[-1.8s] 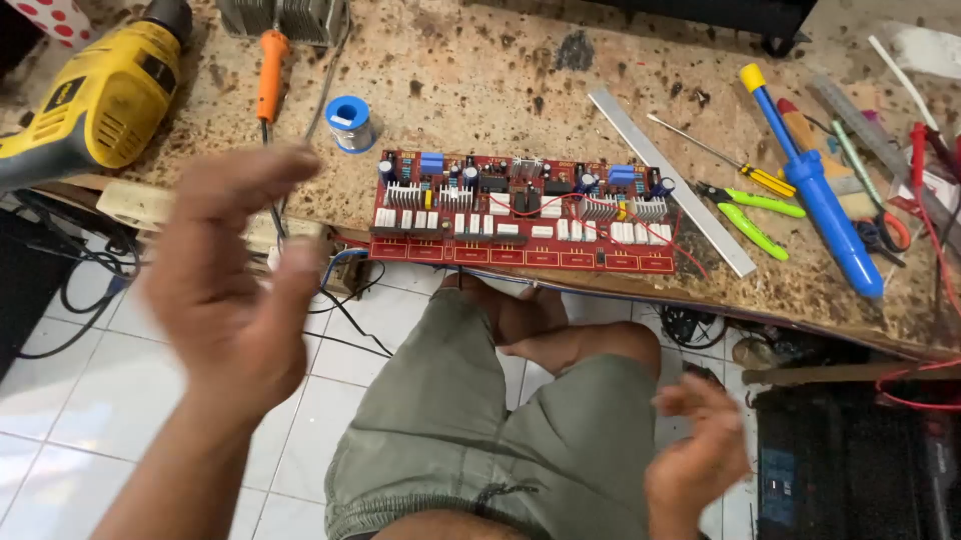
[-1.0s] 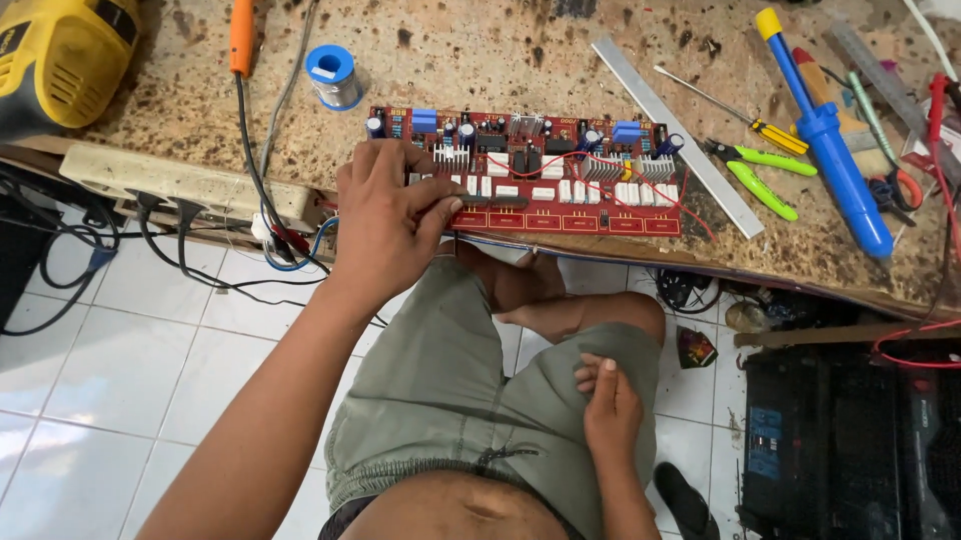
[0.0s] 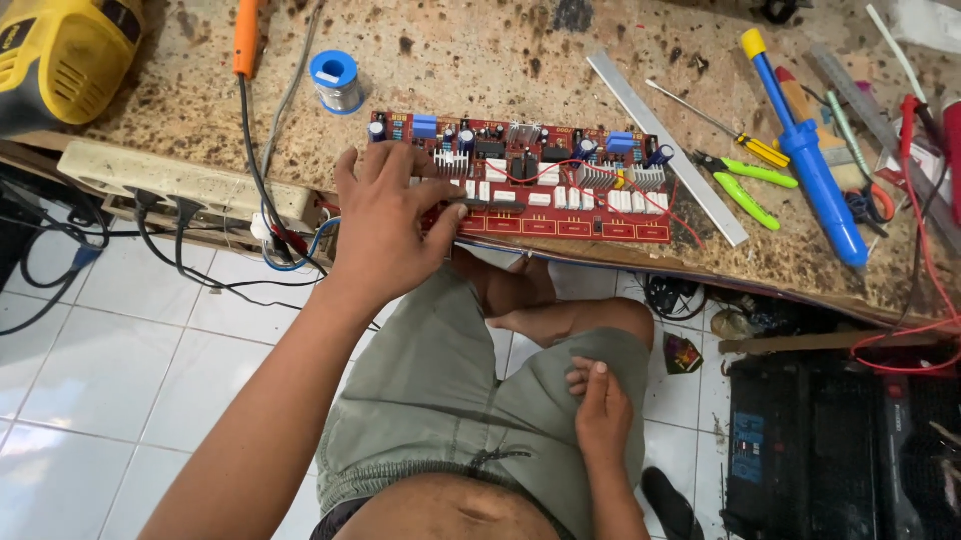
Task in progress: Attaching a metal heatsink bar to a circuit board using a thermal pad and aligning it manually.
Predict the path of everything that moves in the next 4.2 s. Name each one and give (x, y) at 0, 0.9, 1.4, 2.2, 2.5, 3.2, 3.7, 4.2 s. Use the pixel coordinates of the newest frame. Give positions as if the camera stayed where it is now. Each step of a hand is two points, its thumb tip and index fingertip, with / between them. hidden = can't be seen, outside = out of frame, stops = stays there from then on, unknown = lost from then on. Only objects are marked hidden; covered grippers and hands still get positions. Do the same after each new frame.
red circuit board: (518, 179) (518, 170) (517, 173) (510, 173) (511, 171) (518, 165) stops
left hand: (460, 208)/(451, 197) (471, 173)/(485, 160) (367, 209)/(371, 179) (366, 205)/(379, 188) (365, 207)/(380, 188) stops
right hand: (604, 368)/(573, 363) (606, 369)/(575, 363) (603, 366)/(573, 362) (605, 365)/(574, 362) (603, 364)/(574, 361) (583, 373)/(565, 371) (512, 437)/(515, 416) (506, 440)/(515, 430)

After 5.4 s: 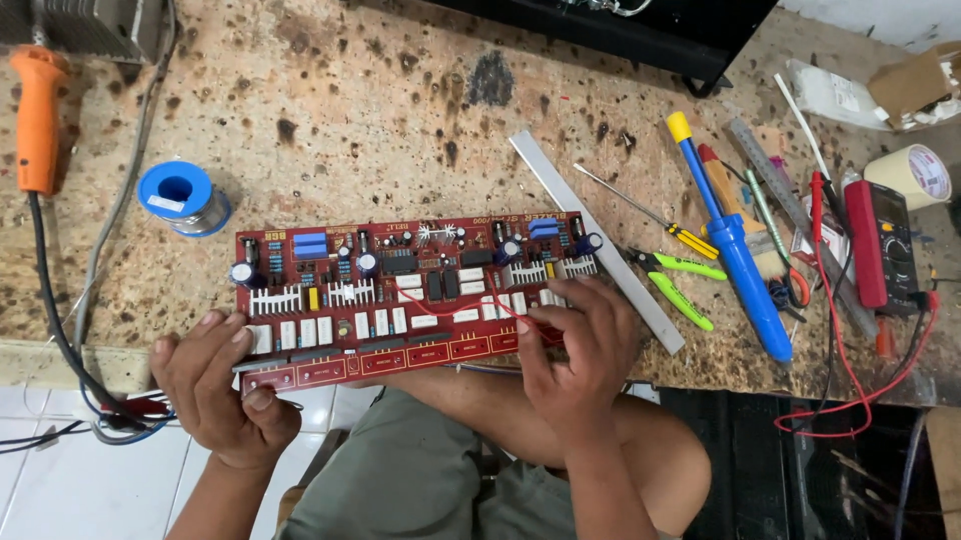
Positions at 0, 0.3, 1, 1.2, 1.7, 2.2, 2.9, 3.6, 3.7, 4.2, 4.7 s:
thin red wire: (503, 307) (498, 323) (519, 347) (520, 327) (488, 330) (456, 335) (403, 417) (416, 418) (419, 417) (435, 420) (435, 420)
left hand: (247, 396)/(247, 343) (246, 399)/(245, 343) (247, 399)/(246, 342) (248, 400)/(244, 343) (246, 400)/(246, 342) (246, 402)/(245, 343) (315, 401)/(249, 339) (324, 396)/(251, 341) (323, 397)/(250, 342) (308, 399)/(248, 343) (316, 405)/(250, 338)
right hand: (529, 318)/(534, 315) (528, 346)/(540, 346) (615, 435)/(609, 426) (649, 429)/(636, 415) (550, 393)/(553, 377) (492, 336)/(501, 336) (442, 434)/(435, 418) (439, 501)/(418, 505) (442, 511)/(423, 515) (551, 502)/(531, 493) (512, 349)/(523, 330)

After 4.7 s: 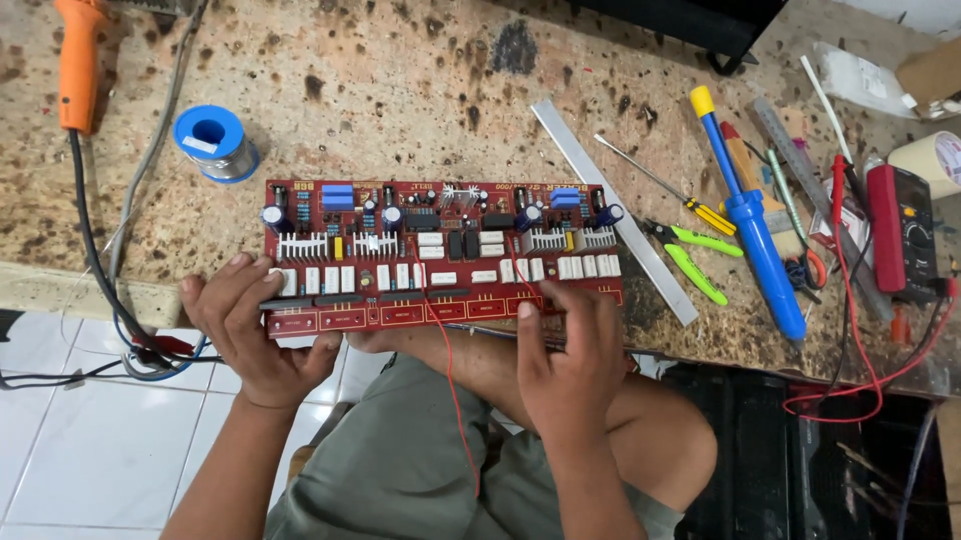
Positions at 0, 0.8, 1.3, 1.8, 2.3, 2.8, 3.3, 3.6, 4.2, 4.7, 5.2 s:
flat aluminium bar: (616, 210) (616, 210) (616, 210) (618, 211) (640, 197) (643, 203) (643, 203) (643, 203) (653, 202) (644, 204) (668, 269)
thin red wire: (451, 370) (451, 370) (451, 370) (451, 370) (451, 370) (451, 370) (482, 327) (553, 224) (537, 285) stops
thin red wire: (541, 303) (526, 334) (541, 302) stops
left hand: (341, 345)/(280, 279) (348, 337)/(283, 279) (341, 337)/(285, 280) (338, 335)/(283, 279) (340, 329)/(269, 277) (337, 328)/(274, 275) (338, 327)/(277, 273) (352, 326)/(282, 267) (352, 332)/(281, 273) (352, 329)/(281, 276) (337, 320)/(276, 274)
right hand: (533, 302)/(545, 284) (533, 414)/(514, 418) (532, 465)/(514, 471) (643, 277)/(658, 256) (665, 252)/(673, 240) (594, 323)/(595, 326) (449, 316)/(449, 308) (584, 241)/(582, 239) (669, 279)/(691, 267) (671, 276)/(685, 258) (667, 410)/(657, 392)

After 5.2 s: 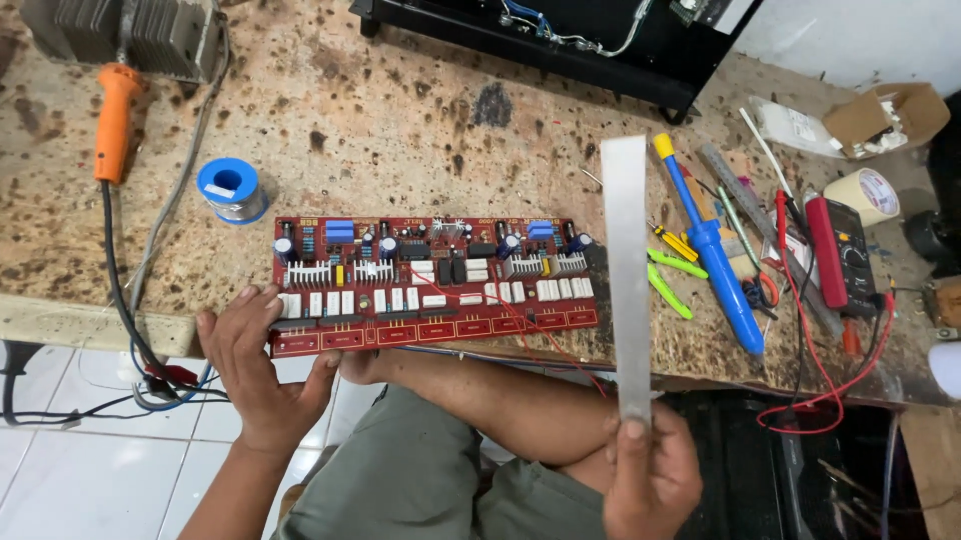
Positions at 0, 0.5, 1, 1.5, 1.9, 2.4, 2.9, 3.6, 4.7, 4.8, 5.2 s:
flat aluminium bar: (629, 293) (552, 422) outside outside outside (381, 510) (385, 488) (398, 503) (396, 507) (400, 509) (417, 513)
thin red wire: (518, 310) (518, 310) (518, 310) (515, 324) (531, 297) (518, 293) (518, 293) (515, 300) (513, 279) (514, 280) (508, 308)
left hand: (330, 349)/(275, 307) (299, 420)/(242, 375) (358, 509)/(402, 477) (344, 496)/(383, 521) (340, 496)/(370, 539) (340, 488)/(373, 450) (340, 461)/(363, 466) (355, 472)/(376, 438) (354, 477)/(379, 443) (356, 477)/(380, 443) (381, 492)/(401, 449)
right hand: (638, 422)/(630, 408) (582, 501)/(608, 466) outside/(505, 523) (520, 339)/(546, 345) (548, 321)/(546, 318) (621, 286)/(626, 268) (548, 417)/(546, 390) (534, 329)/(535, 306) (537, 299)/(543, 301) (535, 304)/(540, 304) (589, 340)/(608, 298)

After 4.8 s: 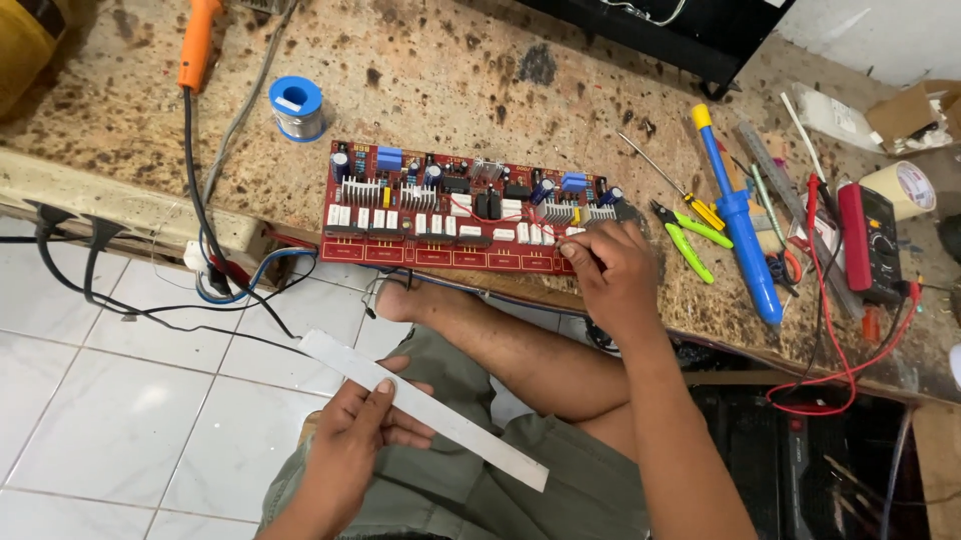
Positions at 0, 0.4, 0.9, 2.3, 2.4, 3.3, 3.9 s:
flat aluminium bar: (425, 409) (445, 406) (463, 396) (448, 400) (435, 390) (445, 255) (467, 247)
left hand: (386, 380)/(408, 359) (410, 387)/(429, 360) (389, 359)/(398, 387) (430, 415)/(443, 394) (419, 405)/(435, 381) (325, 248)/(309, 220) (334, 242)/(320, 224)
right hand: (565, 245)/(569, 249) (615, 273)/(637, 236) (540, 446)/(540, 422) (558, 396)/(602, 348) (558, 374)/(573, 340) (563, 262)/(567, 255) (581, 261)/(603, 245)

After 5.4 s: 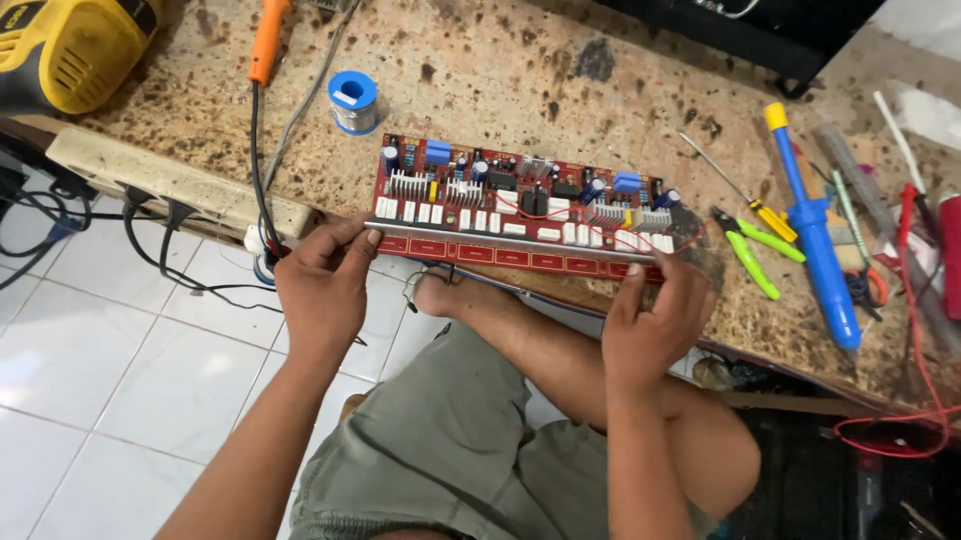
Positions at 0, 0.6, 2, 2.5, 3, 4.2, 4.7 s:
left hand: (376, 230)/(368, 217) (377, 248)/(374, 240) (358, 251)/(346, 240) (370, 246)/(362, 232) (372, 243)/(365, 228) (374, 241)/(364, 231) (370, 242)/(359, 241)
right hand: (645, 265)/(658, 249) (633, 267)/(655, 255) (660, 295)/(734, 290) (641, 272)/(664, 252) (640, 272)/(665, 252) (636, 266)/(660, 246) (657, 287)/(732, 281)

